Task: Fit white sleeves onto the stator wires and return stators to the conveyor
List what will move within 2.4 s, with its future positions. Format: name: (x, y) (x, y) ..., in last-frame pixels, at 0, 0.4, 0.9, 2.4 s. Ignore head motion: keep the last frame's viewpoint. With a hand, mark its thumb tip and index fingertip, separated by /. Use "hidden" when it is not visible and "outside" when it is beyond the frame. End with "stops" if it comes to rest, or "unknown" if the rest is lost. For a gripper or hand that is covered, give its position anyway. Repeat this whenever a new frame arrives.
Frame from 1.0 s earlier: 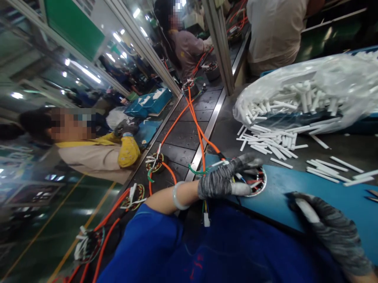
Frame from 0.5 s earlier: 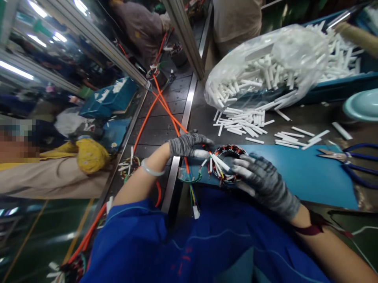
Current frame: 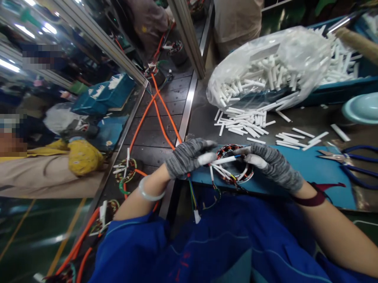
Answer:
left hand: (217, 159)/(220, 148) (231, 163)/(227, 164) (231, 164)/(229, 161) (231, 183)/(236, 153)
right hand: (243, 157)/(234, 153) (236, 159)/(232, 160) (231, 161)/(234, 162) (256, 175)/(255, 166)

